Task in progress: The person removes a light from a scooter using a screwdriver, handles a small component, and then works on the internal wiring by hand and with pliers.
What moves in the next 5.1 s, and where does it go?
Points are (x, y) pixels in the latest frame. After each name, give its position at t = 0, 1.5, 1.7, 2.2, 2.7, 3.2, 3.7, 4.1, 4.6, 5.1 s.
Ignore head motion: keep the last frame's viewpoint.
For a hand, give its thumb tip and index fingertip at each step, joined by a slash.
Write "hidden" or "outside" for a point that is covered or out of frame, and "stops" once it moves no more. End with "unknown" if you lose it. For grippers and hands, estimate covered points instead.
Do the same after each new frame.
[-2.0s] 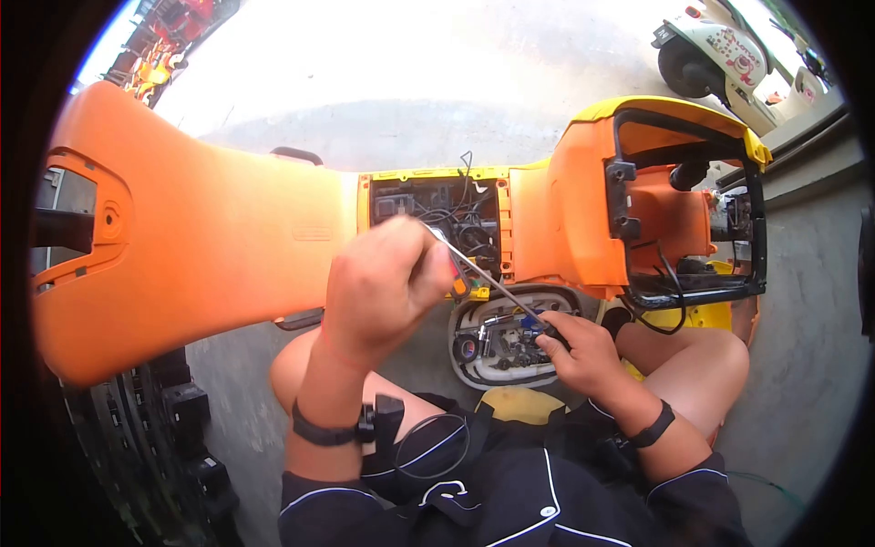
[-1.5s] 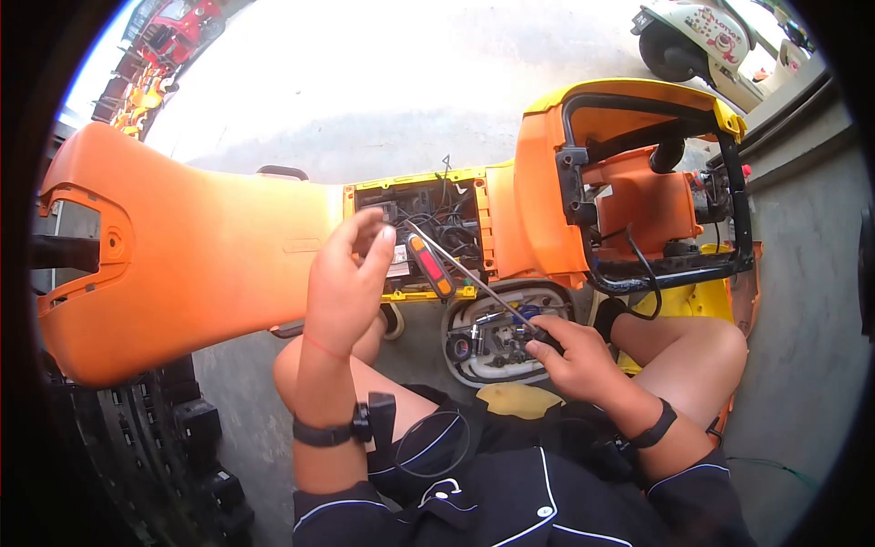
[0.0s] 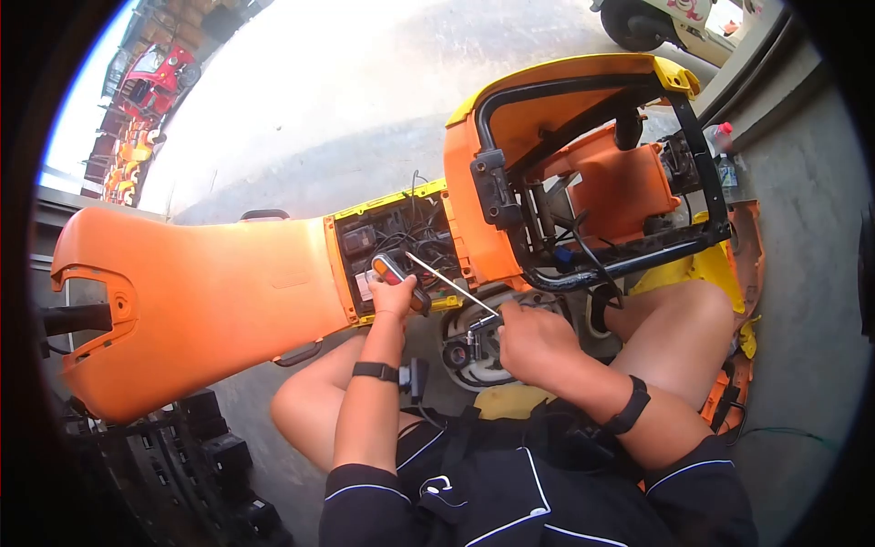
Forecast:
long screwdriver with black handle: (473, 298) (635, 364) (644, 393) (797, 498) hidden (759, 421) (739, 413) (781, 375) (452, 378) (453, 327)
red and amber tail light: (401, 282) (246, 505) (250, 491) (532, 473) (795, 414) (741, 412) hidden hidden hidden hidden
left hand: (412, 276)/(383, 273) (242, 531)/(230, 472) (244, 514)/(234, 459) (563, 520)/(557, 438) (762, 487)/(817, 448) unknown
right hand: (510, 334)/(514, 321) (552, 310)/(525, 275) (549, 334)/(512, 311) (656, 523)/(663, 449) (805, 446)/(802, 432) (739, 418)/(747, 417) (715, 416)/(734, 419) (777, 361)/(773, 347) (535, 410)/(512, 366) (507, 349)/(492, 336)

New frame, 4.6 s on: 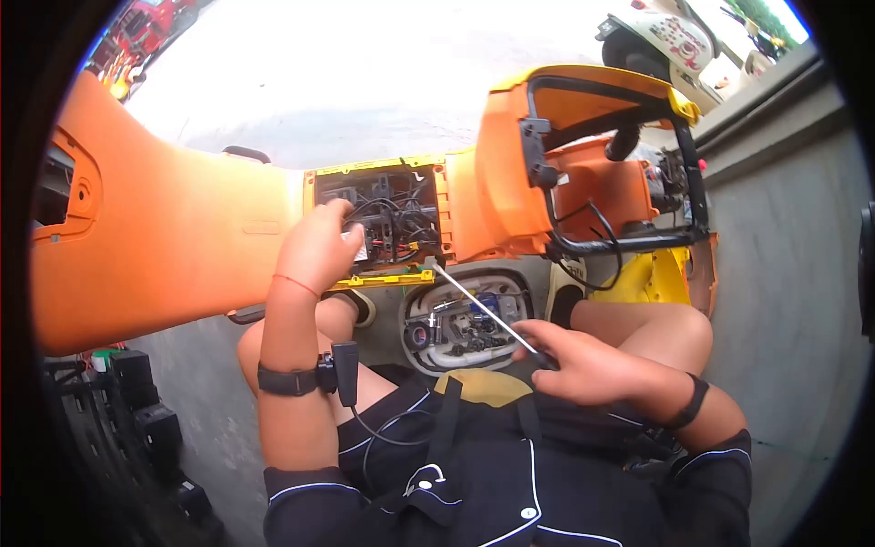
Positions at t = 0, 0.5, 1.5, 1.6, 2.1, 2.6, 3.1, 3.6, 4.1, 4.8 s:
long screwdriver with black handle: (495, 317) (470, 300) (520, 292) (514, 306) (501, 292) (492, 283) (483, 282) stops
left hand: (356, 220)/(347, 205) (389, 220)/(379, 201) (447, 305)/(441, 297) (449, 309)/(444, 303) (450, 311)/(445, 313) (312, 243)/(312, 234) (336, 217)/(329, 210) (349, 212)/(341, 205) (367, 217)/(358, 209) (368, 220)/(359, 212)
right hand: (539, 375)/(515, 331) (497, 321)/(480, 308) (526, 317)/(528, 304) (518, 328)/(517, 314) (499, 318)/(496, 310) (458, 296)/(460, 294) (457, 298)/(457, 290) (489, 318)/(493, 317) (458, 330)/(463, 326) (455, 334)/(462, 325)

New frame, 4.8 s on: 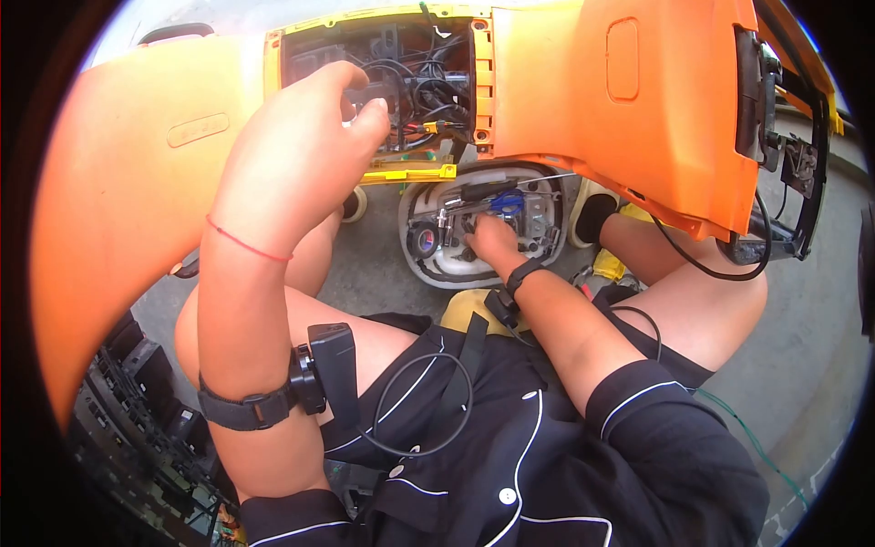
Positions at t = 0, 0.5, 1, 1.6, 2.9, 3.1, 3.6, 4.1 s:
small metal bolt: hidden hidden hidden hidden hidden hidden (536, 251) (549, 319)
left hand: (375, 105)/(355, 88) (387, 107)/(366, 89) (389, 112)/(371, 92) (390, 117)/(373, 99) (370, 120)/(356, 108) (384, 116)/(367, 96) (414, 161)/(409, 138) (386, 207)/(371, 218)
right hand: (469, 238)/(479, 225) (467, 243)/(479, 233) (465, 247)/(474, 239) (470, 243)/(473, 237) (484, 222)/(492, 222) (475, 233)/(483, 230) (537, 262)/(542, 253) (556, 333)/(551, 308)

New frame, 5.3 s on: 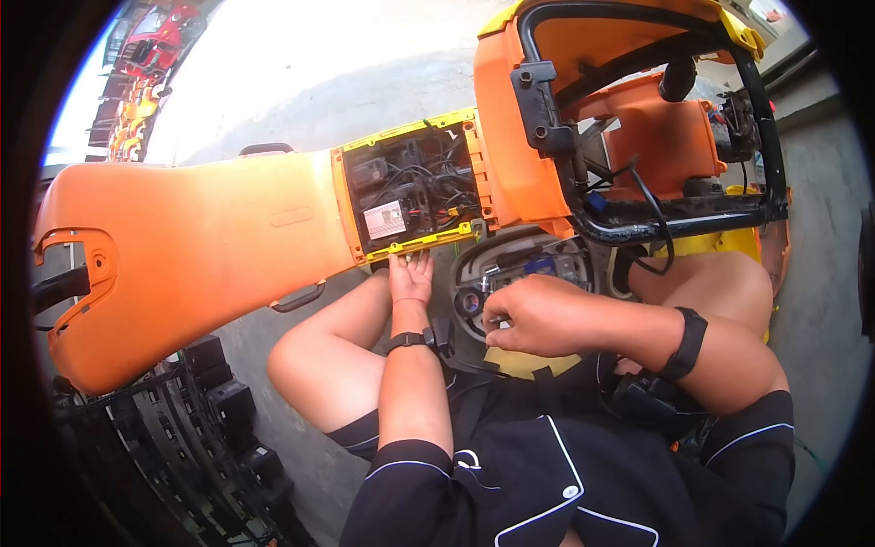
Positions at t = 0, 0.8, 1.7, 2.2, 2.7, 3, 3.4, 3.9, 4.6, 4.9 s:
small metal bolt: (498, 328) (499, 317) (471, 294) (459, 293) (374, 257) (355, 247) hidden hidden hidden hidden
left hand: (388, 251)/(403, 243) (380, 239)/(394, 233) (386, 243)/(367, 264) (385, 228)/(363, 265) (388, 232)/(363, 269) (402, 235)/(376, 253) (391, 245)/(380, 246) (398, 241)/(389, 243) (392, 242)/(382, 241) (386, 243)/(372, 246)
right hand: (497, 342)/(500, 329) (490, 333)/(496, 322) (470, 300)/(480, 296) (459, 294)/(470, 292) (373, 259)/(384, 254) (351, 254)/(356, 245) (356, 263)/(356, 254) (359, 266)/(357, 259) (361, 264)/(358, 260) (361, 266)/(351, 257)

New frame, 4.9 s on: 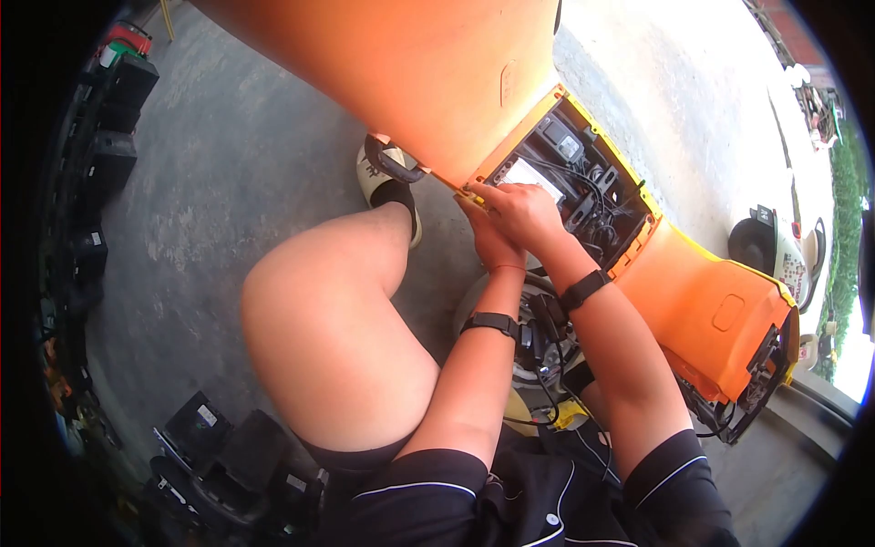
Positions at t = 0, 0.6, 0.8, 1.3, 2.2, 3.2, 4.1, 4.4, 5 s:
left hand: (496, 202)/(477, 186) (489, 205)/(476, 185) (497, 204)/(480, 186) (500, 205)/(481, 183) (511, 200)/(457, 189) unknown
right hand: (482, 207)/(476, 184) (491, 204)/(472, 189) (489, 205)/(475, 189) (491, 204)/(466, 184) (486, 193)/(485, 180) (471, 200)/(479, 198) stops

